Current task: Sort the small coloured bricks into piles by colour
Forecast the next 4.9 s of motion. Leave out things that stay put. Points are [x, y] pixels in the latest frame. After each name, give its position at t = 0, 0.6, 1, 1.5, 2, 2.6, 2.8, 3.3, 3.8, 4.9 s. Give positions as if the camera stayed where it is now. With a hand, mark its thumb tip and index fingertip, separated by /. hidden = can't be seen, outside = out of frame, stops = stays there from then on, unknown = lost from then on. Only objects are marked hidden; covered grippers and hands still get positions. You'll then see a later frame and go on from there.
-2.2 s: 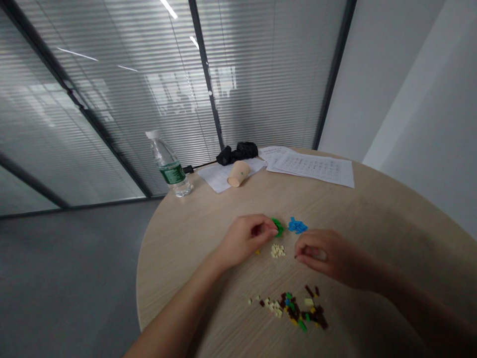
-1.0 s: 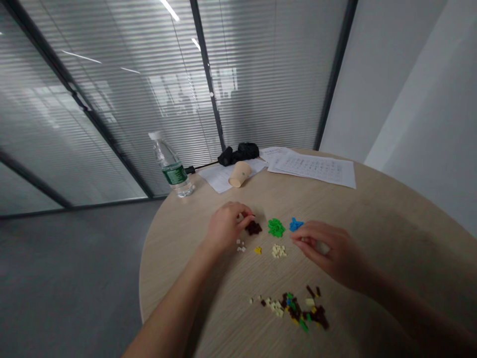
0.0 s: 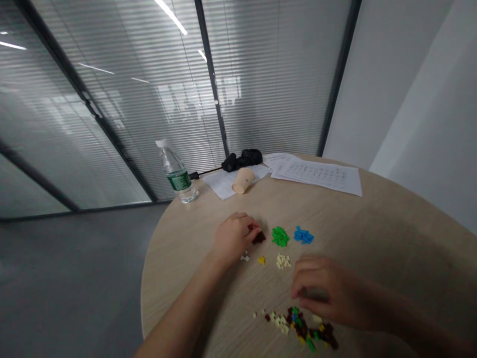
small green brick: [295, 310] [294, 286] [294, 253] [275, 234] hidden hidden hidden hidden hidden hidden
flat cream brick: [317, 318] [317, 318] [317, 318] [317, 318] [317, 318] [317, 318] [317, 318] [315, 318] [314, 316] [286, 253]
left hand: [258, 229]/[258, 231] [287, 247]/[283, 256] [298, 255]/[294, 262] [272, 234]/[273, 233] [274, 234]/[276, 232] [269, 237]/[273, 236] [266, 236]/[270, 235] [268, 239]/[274, 235] [269, 240]/[275, 237] [276, 308]/[283, 309]
right hand: [302, 297]/[299, 306] [298, 280]/[298, 291] [302, 252]/[297, 259] [309, 243]/[301, 246] [307, 247]/[299, 249] [318, 304]/[318, 309] [320, 309]/[320, 315] [323, 313]/[322, 318] [322, 311]/[321, 319] [293, 252]/[288, 256]

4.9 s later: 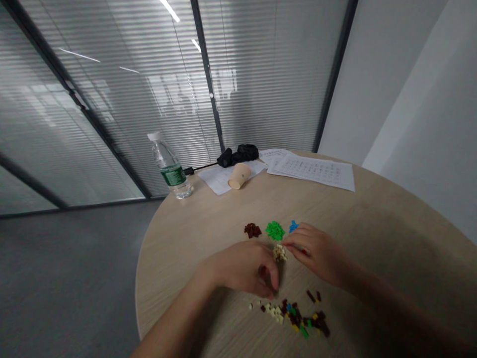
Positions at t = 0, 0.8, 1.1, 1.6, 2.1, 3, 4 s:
small cream brick: hidden [272, 309] [272, 282] [281, 247] hidden hidden hidden
long brown brick: [311, 295] [311, 295] [311, 295] [311, 295] [311, 295] [303, 289] [251, 223]
left hand: [271, 299]/[278, 300] [267, 314]/[273, 314] [268, 286]/[271, 286] [278, 249]/[277, 250] [277, 246]/[274, 247] [270, 235]/[269, 240] [251, 224]/[251, 226]
right hand: [288, 246]/[283, 249] [295, 251]/[292, 256] [296, 248]/[294, 255] [296, 248]/[293, 254] [310, 286]/[311, 291] [301, 277]/[304, 289] [301, 240]/[294, 241]

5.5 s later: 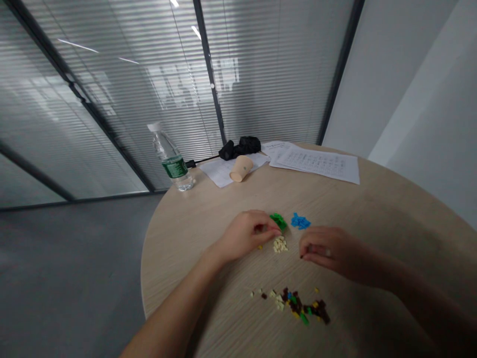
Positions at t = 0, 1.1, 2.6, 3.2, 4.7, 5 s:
short brown brick: [302, 257] [252, 219] hidden hidden hidden hidden
small brown brick: [285, 290] [285, 290] [285, 290] [289, 267] [248, 219] hidden
left hand: [279, 233]/[278, 237] [251, 214]/[250, 216] [260, 216]/[259, 222] [286, 267]/[282, 274] [246, 219]/[245, 221] [245, 218]/[245, 220]
right hand: [305, 255]/[305, 261] [286, 279]/[286, 290] [288, 282]/[289, 291] [293, 262]/[295, 272] [297, 245]/[295, 253] [297, 245]/[296, 253]

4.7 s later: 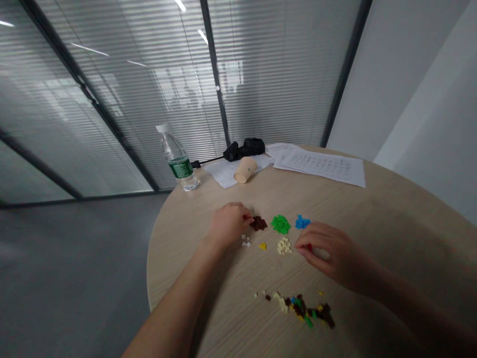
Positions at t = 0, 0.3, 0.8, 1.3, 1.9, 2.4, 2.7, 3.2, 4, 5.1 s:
small brown brick: [299, 297] [299, 297] [299, 296] [294, 277] [294, 254] [253, 215] hidden hidden hidden hidden
left hand: [250, 220]/[249, 222] [250, 219]/[249, 221] [270, 239]/[274, 243] [279, 242]/[279, 249] [295, 258]/[291, 261] [253, 216]/[253, 218] [250, 217]/[251, 218] [250, 218]/[250, 221] [283, 237]/[282, 231] [257, 220]/[258, 224]
right hand: [301, 247]/[300, 255] [302, 248]/[300, 255] [306, 291]/[301, 301] [299, 273]/[298, 281] [298, 251]/[297, 258] [314, 264]/[318, 270] [331, 286]/[324, 291] [328, 290]/[317, 292] [297, 249]/[301, 255] [297, 245]/[289, 241]

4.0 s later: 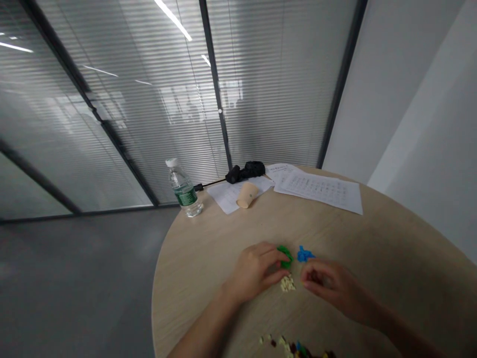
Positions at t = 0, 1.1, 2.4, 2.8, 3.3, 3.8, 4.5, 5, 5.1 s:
small yellow brick: hidden hidden hidden [305, 284] [290, 279] [269, 281] [268, 283] hidden hidden
left hand: [289, 273]/[288, 266] [263, 252]/[263, 255] [257, 247]/[259, 252] [277, 269]/[278, 273] [288, 283]/[291, 284] [272, 282]/[273, 283] [263, 289]/[271, 274] [271, 287]/[274, 285] [271, 288]/[274, 286]
right hand: [303, 286]/[307, 293] [303, 283]/[295, 275] [308, 325]/[307, 336] [310, 288]/[308, 295] [307, 286]/[304, 291] [307, 285]/[306, 292] [311, 297]/[310, 305] [311, 301]/[311, 310] [312, 306]/[311, 315]

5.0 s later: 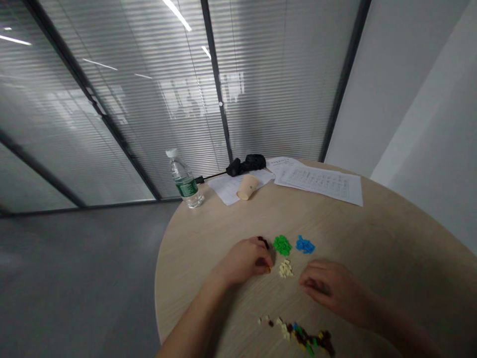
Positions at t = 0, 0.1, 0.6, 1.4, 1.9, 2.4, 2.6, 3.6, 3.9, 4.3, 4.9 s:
bunch of cream bricks: [281, 323] [281, 323] [281, 324] [292, 275] [292, 272] hidden hidden hidden hidden hidden hidden
small cream brick: [267, 318] [267, 318] [267, 318] [267, 318] [267, 318] [267, 318] [267, 318] [268, 318] [281, 277] [286, 268] hidden
small blue brick: [296, 326] [296, 326] [296, 326] [296, 326] [296, 326] hidden hidden hidden [298, 291] [300, 278] [298, 268]
left hand: [269, 274]/[272, 272] [269, 274]/[271, 272] [267, 266]/[272, 267] [270, 267]/[273, 269] [272, 278]/[274, 278] [270, 299]/[275, 297] [273, 306]/[277, 301] [265, 315]/[271, 319] [274, 280]/[276, 284] [285, 273]/[285, 271] [287, 284]/[281, 270]
right hand: [307, 286]/[307, 295] [308, 291]/[307, 299] [284, 317]/[275, 328] [299, 275]/[296, 284] [301, 273]/[299, 279] [289, 325]/[290, 334] [294, 323]/[291, 331] [299, 320]/[296, 328] [305, 292]/[302, 300] [307, 280]/[306, 287] [302, 269]/[302, 276]

